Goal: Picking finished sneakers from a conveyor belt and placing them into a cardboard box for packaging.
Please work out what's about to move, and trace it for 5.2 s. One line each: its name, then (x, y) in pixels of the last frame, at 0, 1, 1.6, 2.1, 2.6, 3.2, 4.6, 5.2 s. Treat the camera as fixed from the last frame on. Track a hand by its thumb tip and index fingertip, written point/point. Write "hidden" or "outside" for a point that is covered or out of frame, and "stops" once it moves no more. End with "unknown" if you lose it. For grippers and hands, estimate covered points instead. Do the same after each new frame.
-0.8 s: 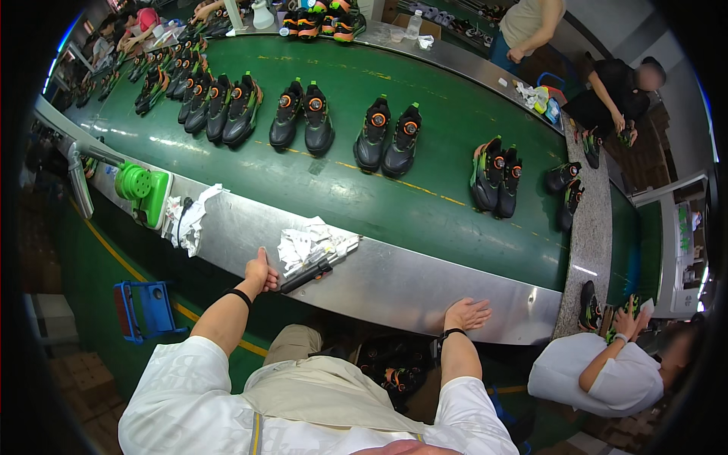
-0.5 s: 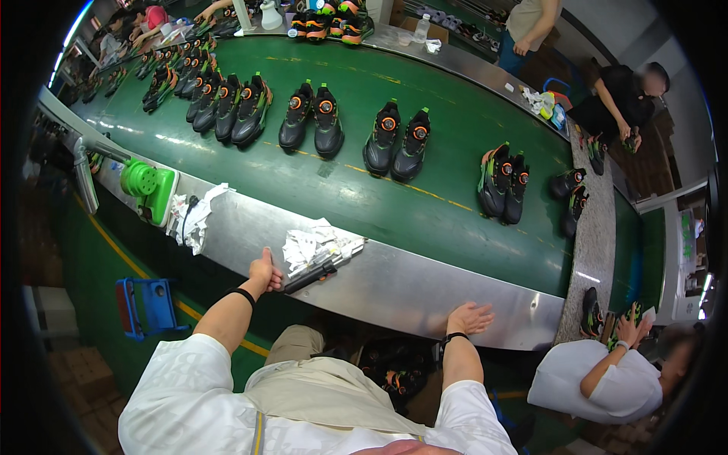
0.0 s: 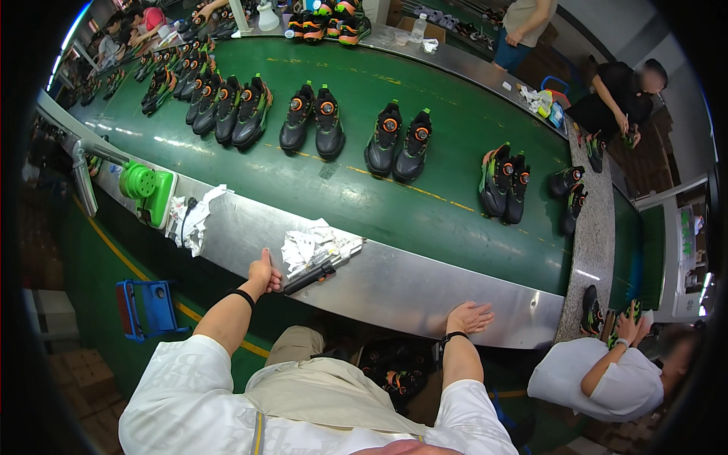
left hand: (265, 247)/(277, 276) (266, 244)/(277, 271) (259, 263)/(273, 292) (255, 255)/(269, 284) (257, 237)/(270, 266) (270, 261)/(273, 276) (259, 245)/(263, 270) (260, 243)/(264, 270)
right hand: (476, 305)/(492, 306) (478, 298)/(493, 299) (484, 318)/(498, 322) (474, 305)/(491, 305) (478, 284)/(494, 282) (480, 297)/(499, 298) (420, 320)/(433, 311) (421, 318)/(433, 310)

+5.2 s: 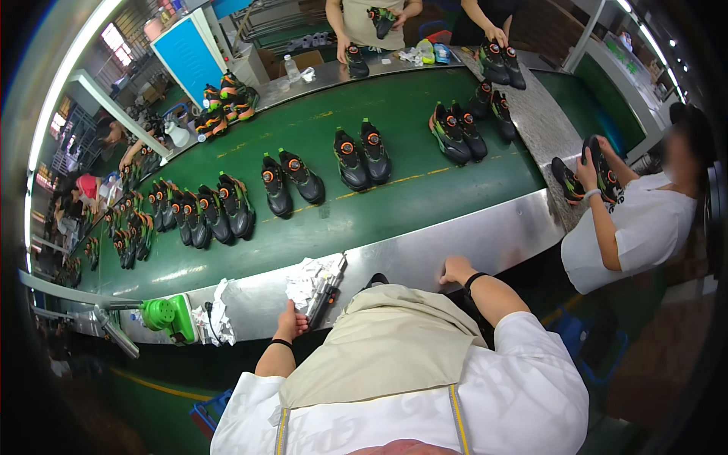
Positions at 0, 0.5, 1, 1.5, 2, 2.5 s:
black sneaker with green and orange trim: hidden (495, 152) (489, 142) (478, 142) (444, 158) (478, 167)
left hand: (289, 299)/(304, 317) (291, 291)/(304, 309) (295, 280)/(307, 299) (295, 276)/(306, 294) (291, 289)/(304, 307) (294, 295)/(311, 315)
right hand: (443, 283)/(450, 271) (466, 218)/(471, 210) (490, 144)/(504, 131) (482, 134)/(485, 126) (430, 142)/(425, 123) (469, 155)/(475, 146)

